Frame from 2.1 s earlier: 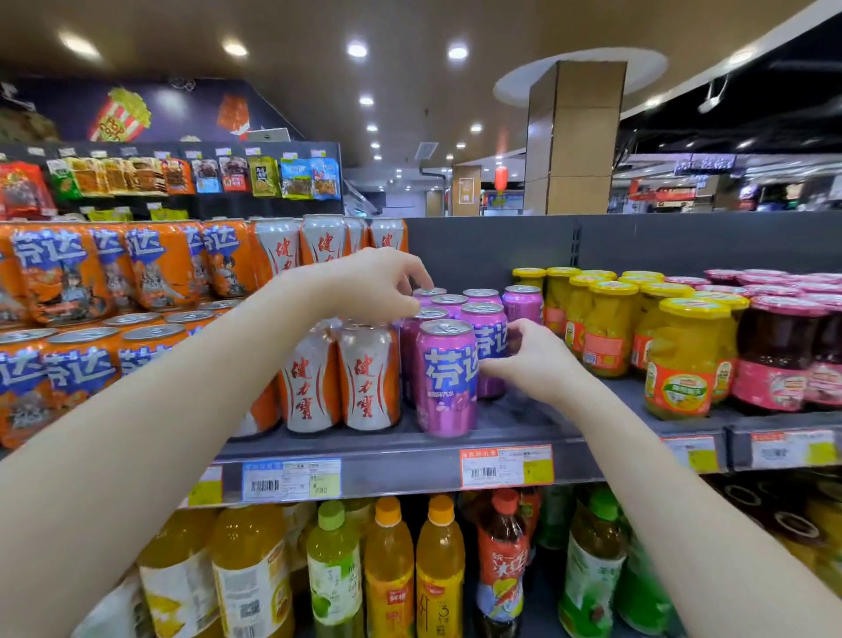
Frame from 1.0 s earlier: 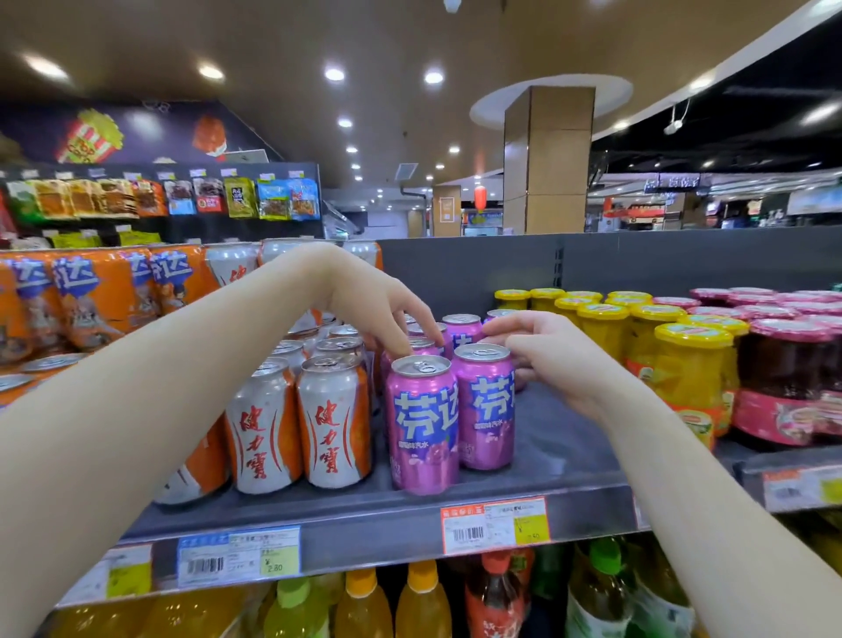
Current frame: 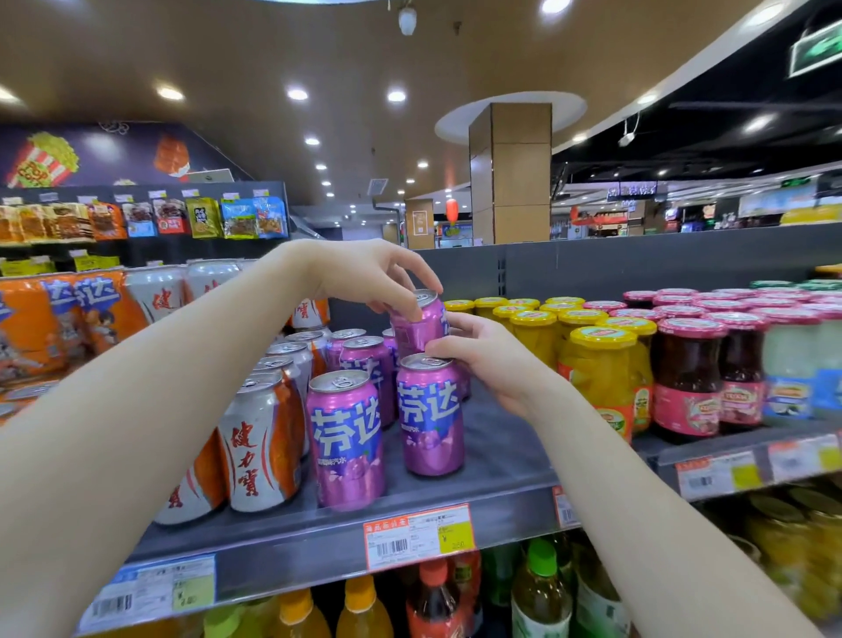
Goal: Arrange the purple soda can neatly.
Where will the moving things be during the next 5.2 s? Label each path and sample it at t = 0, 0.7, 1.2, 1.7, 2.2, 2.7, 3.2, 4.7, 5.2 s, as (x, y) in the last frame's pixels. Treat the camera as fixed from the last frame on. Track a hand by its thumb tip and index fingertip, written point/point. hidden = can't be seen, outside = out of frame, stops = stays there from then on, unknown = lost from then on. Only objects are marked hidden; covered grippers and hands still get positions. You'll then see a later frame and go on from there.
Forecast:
purple Fanta can: (346, 441) (346, 441) (349, 442) (337, 433) (330, 433) stops
purple Fanta can: (430, 416) (429, 416) (408, 418) (408, 418) (392, 421) stops
purple Fanta can: (420, 329) (483, 390) (482, 406) (467, 411) (459, 408) stops
purple Fanta can: (370, 368) (370, 368) (370, 368) (370, 368) (367, 365) (365, 362) (363, 359) (337, 360) (340, 359)
left hand: (421, 314)/(442, 293) (452, 412)/(445, 354) (367, 445)/(374, 372) (355, 428)/(356, 364) (401, 395)/(403, 353) (387, 354)/(389, 323) (374, 350)/(375, 321) (361, 364)/(333, 352) (359, 360)/(356, 336)
right hand: (424, 351)/(417, 322) (458, 381)/(498, 356) (467, 426)/(484, 369) (455, 438)/(471, 382) (439, 432)/(465, 374) (452, 434)/(468, 366) (438, 334)/(445, 316) (368, 378)/(394, 374) (401, 386)/(385, 389)

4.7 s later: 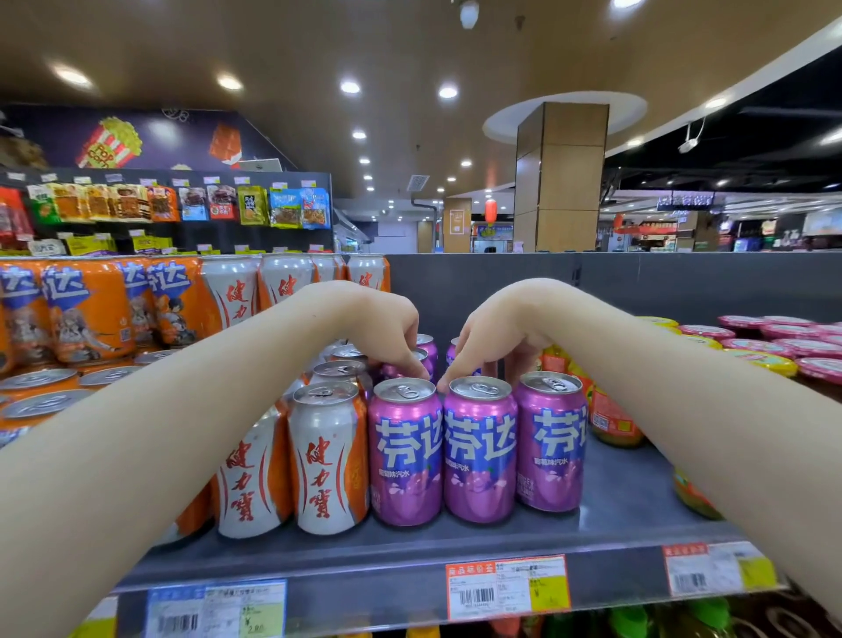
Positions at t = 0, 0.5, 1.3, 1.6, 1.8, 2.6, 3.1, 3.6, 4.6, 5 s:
purple Fanta can: hidden hidden (464, 367) (476, 354) (475, 354) (458, 373) stops
purple Fanta can: hidden hidden hidden hidden hidden hidden hidden (471, 349) (515, 369) (519, 368)
purple Fanta can: (425, 349) (425, 349) (425, 349) (425, 349) (425, 349) (425, 349) (425, 349) (413, 348) (426, 349) (442, 343)
left hand: (433, 376)/(399, 358) (433, 372)/(424, 343) (429, 372)/(426, 336) (425, 379)/(429, 348) (427, 382)/(429, 353) (423, 368)/(424, 356) (424, 360)/(422, 360) (416, 334)/(428, 314) (441, 364)/(443, 341) (467, 350)/(463, 324)
right hand: (443, 392)/(466, 388) (474, 404)/(454, 404) (481, 394)/(444, 362) (492, 373)/(465, 331) (481, 370)/(467, 330) (463, 371)/(454, 358) (477, 362)/(448, 359) (475, 359)/(454, 335) (528, 375)/(487, 354) (504, 322)/(486, 307)

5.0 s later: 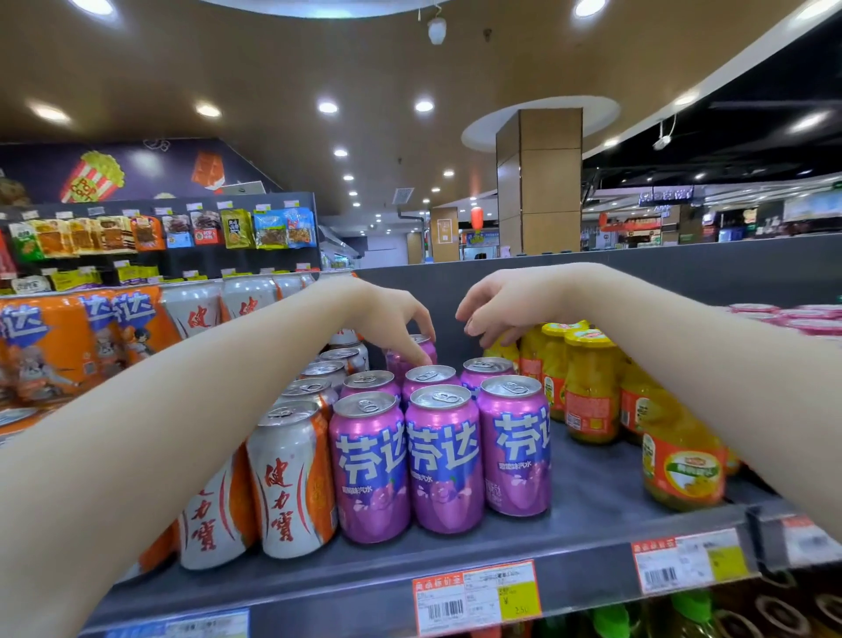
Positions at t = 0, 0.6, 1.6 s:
purple Fanta can: (412, 355) (390, 364) (383, 367)
left hand: (436, 360)/(434, 334) (409, 374)/(386, 364) (364, 332)/(362, 321)
right hand: (470, 330)/(454, 316) (412, 361)/(403, 363) (389, 340)/(383, 327)

